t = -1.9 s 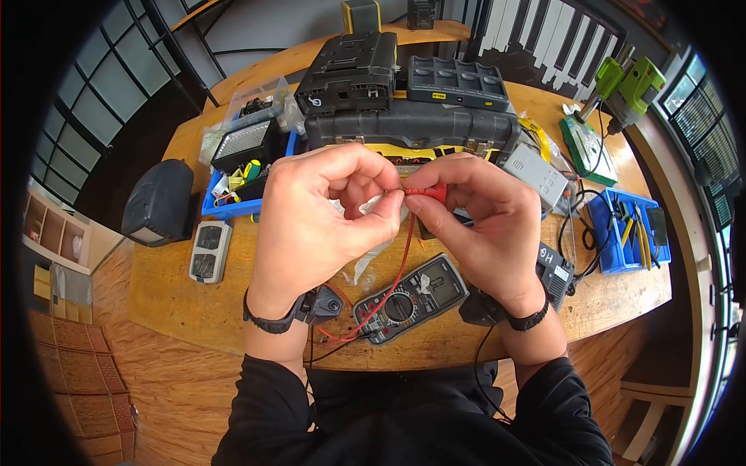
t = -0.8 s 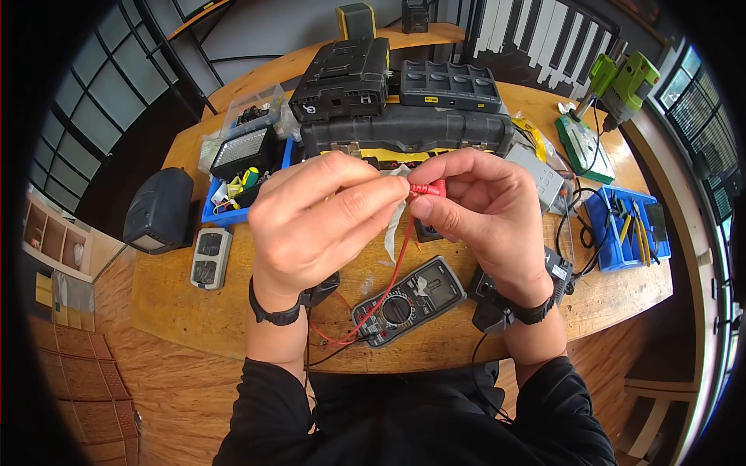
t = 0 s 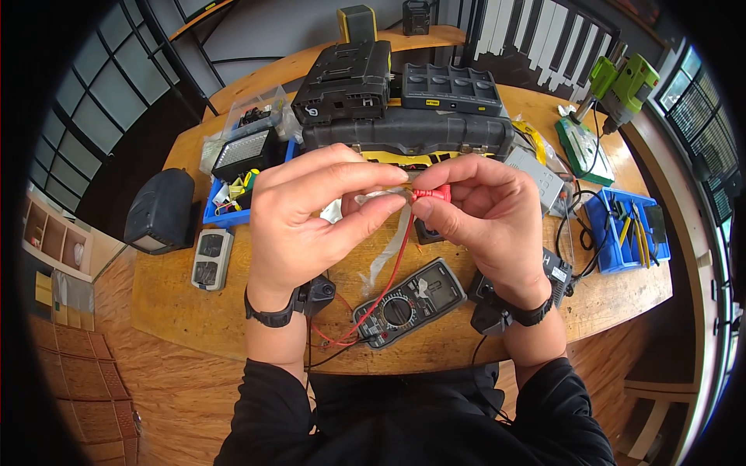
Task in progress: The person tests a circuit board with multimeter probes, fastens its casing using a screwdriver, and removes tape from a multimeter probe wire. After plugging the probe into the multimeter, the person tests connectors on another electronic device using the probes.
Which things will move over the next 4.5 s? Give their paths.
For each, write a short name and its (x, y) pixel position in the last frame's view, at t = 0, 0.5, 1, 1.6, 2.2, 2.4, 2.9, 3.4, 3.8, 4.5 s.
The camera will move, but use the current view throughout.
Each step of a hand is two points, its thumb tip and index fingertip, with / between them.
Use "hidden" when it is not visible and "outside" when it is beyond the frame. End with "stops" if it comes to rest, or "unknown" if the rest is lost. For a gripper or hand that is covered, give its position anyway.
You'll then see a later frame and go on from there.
red multimeter probe lead: (431, 193) (431, 207) (435, 202) (436, 210) (435, 201) (437, 202) (447, 186) (449, 182) (452, 177) (459, 176)
strip of white tape: (394, 239) (387, 257) (405, 238) (393, 257) (388, 231) (386, 221) (400, 229) (405, 231) (390, 220) (389, 212)
left hand: (388, 201)/(394, 178) (398, 208)/(395, 193) (396, 208)/(394, 178) (395, 219)/(390, 203) (387, 203)/(404, 180) (383, 211)/(404, 189) (398, 213)/(396, 189) (401, 195)/(401, 185) (391, 184)/(396, 169) (376, 189)/(410, 164)
right hand: (417, 208)/(412, 179) (417, 212)/(410, 193) (421, 212)/(416, 186) (418, 215)/(413, 200) (422, 214)/(416, 187) (421, 216)/(415, 186) (432, 200)/(429, 170) (433, 191)/(432, 165) (440, 182)/(436, 159) (444, 179)/(439, 163)

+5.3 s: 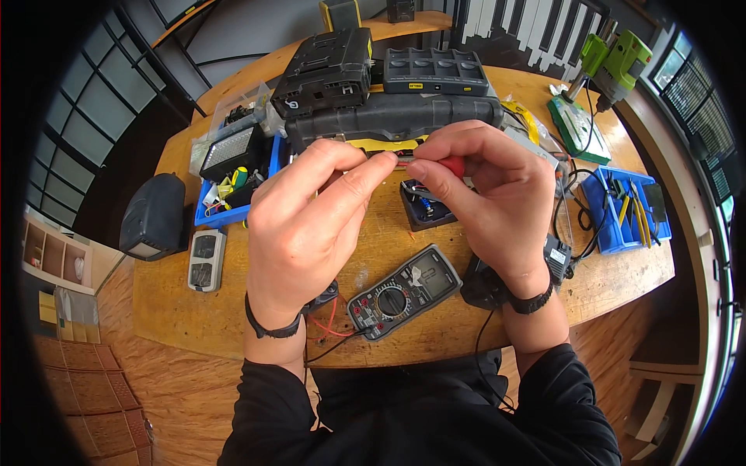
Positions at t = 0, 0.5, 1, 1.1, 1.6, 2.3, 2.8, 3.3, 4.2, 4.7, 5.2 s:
red multimeter probe lead: (445, 165) (437, 161) (428, 152) (427, 153) (405, 157) (396, 166) (391, 174) (409, 186) stops
strip of white tape: (365, 202) (363, 203) (364, 197) (363, 197) (363, 207) (362, 214) (348, 183) (330, 146) (379, 181) (365, 180) (383, 170)
left hand: (354, 180)/(387, 151) (357, 178)/(376, 148) (346, 176)/(375, 148) (344, 177)/(376, 146) (348, 179)/(376, 150) (358, 176)/(374, 150) (311, 151)/(307, 133) (324, 145)/(316, 132) (361, 199)/(372, 183) (341, 168)/(342, 152) (372, 164)/(372, 154)
right hand: (410, 167)/(418, 153) (412, 185)/(415, 139) (422, 163)/(417, 128) (421, 165)/(415, 134) (429, 165)/(416, 147) (414, 166)/(424, 157) (410, 170)/(415, 157) (392, 199)/(397, 176) (391, 190)/(398, 176) (387, 188)/(397, 175) (396, 193)/(394, 170)

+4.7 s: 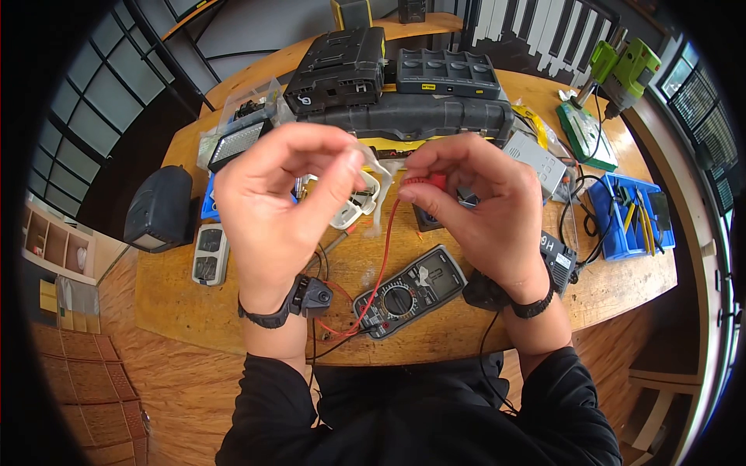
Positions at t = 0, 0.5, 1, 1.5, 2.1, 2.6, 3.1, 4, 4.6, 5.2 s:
red multimeter probe lead: (425, 182) (427, 182) (423, 179) (431, 173) (414, 178) (416, 170) (419, 161) (427, 153) (426, 158) (419, 165)
strip of white tape: (381, 177) (399, 169) (392, 207) (413, 173) (416, 177) (418, 187) (421, 177) (388, 215) (388, 221) (382, 220)
left hand: (358, 165)/(359, 149) (388, 163)/(388, 152) (397, 172)/(400, 157) (399, 184)/(402, 169) (402, 198)/(403, 162) (407, 205)/(406, 182) (396, 184)/(397, 173) (392, 172)/(391, 166) (388, 166)/(394, 151) (385, 170)/(395, 156)
right hand: (402, 186)/(413, 174) (411, 192)/(409, 169) (420, 191)/(416, 159) (420, 181)/(420, 144) (425, 181)/(421, 161) (427, 170)/(423, 157) (432, 162)/(431, 149) (441, 154)/(440, 141) (437, 160)/(436, 146) (433, 167)/(429, 150)

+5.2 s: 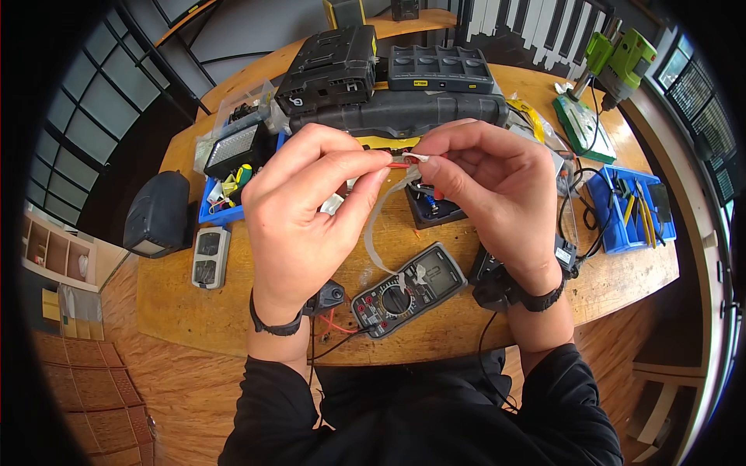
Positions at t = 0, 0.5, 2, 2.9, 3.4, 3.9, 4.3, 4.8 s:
red multimeter probe lead: (408, 162) (421, 176) (419, 178) (421, 180) (428, 195) (430, 200) (430, 210) (439, 206)
strip of white tape: (372, 219) (372, 241) (371, 224) (368, 233) (377, 224) (368, 275) (375, 288) (383, 146)
left hand: (374, 168)/(382, 154) (374, 170)/(385, 157) (373, 171)/(384, 157) (368, 179)/(383, 162) (400, 220)/(378, 193) (393, 215)/(381, 209) (395, 230)/(414, 216) (407, 218)/(407, 197)
right hand: (421, 164)/(418, 147) (420, 158)/(414, 152) (413, 173)/(414, 148) (406, 182)/(418, 169) (415, 176)/(423, 167) (420, 188)/(422, 176) (419, 189)/(423, 181) (418, 180)/(421, 175)

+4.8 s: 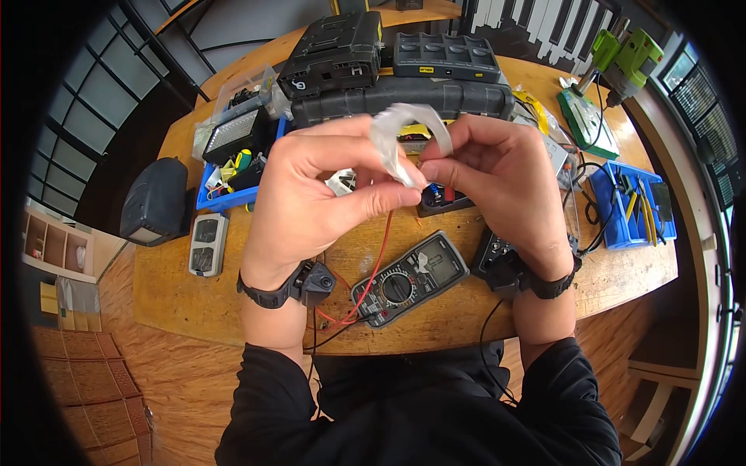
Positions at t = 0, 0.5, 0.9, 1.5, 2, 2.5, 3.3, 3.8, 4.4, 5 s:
red multimeter probe lead: (446, 191) (438, 193) (435, 193) (412, 182) (438, 169) (436, 148) (436, 148) (443, 189) (425, 183) (445, 146)
strip of white tape: (390, 128) (380, 108) (378, 109) (387, 118) (410, 200) (390, 185) (388, 220) (357, 203) (363, 81) (425, 138)
left hand: (414, 202)/(415, 180) (406, 152)/(402, 135) (404, 144)/(399, 134) (406, 143)/(390, 122) (406, 171)/(394, 155) (392, 161)/(390, 148) (374, 197)/(434, 172) (418, 183)/(431, 169) (407, 140)/(387, 116) (405, 148)/(408, 128)
right hand: (425, 164)/(429, 160) (420, 168)/(418, 167) (415, 169)/(415, 162) (409, 168)/(406, 149) (427, 151)/(421, 132) (429, 157)/(423, 131) (440, 151)/(436, 136) (429, 162)/(422, 149) (409, 160)/(410, 135) (421, 152)/(417, 119)

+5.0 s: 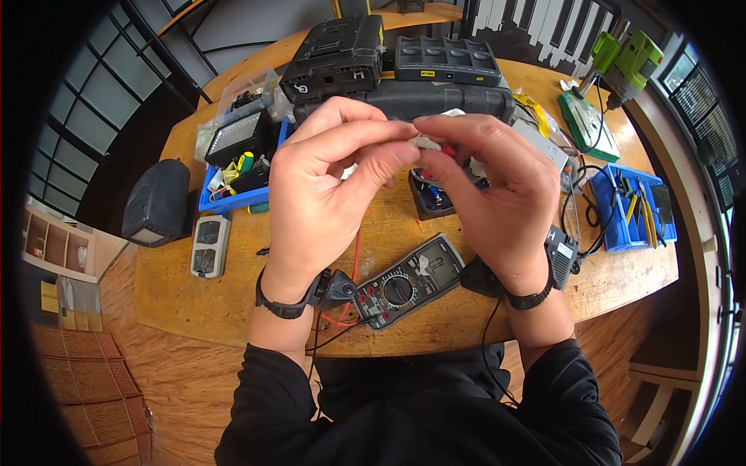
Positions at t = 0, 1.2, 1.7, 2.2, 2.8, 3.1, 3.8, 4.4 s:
red multimeter probe lead: (445, 150) (438, 150) (425, 151) (422, 162) (432, 151) stops
strip of white tape: (425, 142) (416, 148) (403, 150) (408, 191) (432, 214) (441, 223) (430, 186) (383, 108)
left hand: (406, 152)/(409, 133) (394, 157)/(398, 135) (398, 162)/(402, 129) (398, 197)/(419, 134) (388, 165)/(415, 141) (397, 167)/(416, 155) (404, 170)/(396, 158) (403, 150)/(392, 141)
right hand: (421, 156)/(417, 124) (426, 162)/(427, 133) (423, 159)/(424, 130) (417, 173)/(413, 147) (425, 161)/(418, 142) (426, 163)/(418, 142) (423, 167)/(417, 150) (425, 161)/(422, 146)

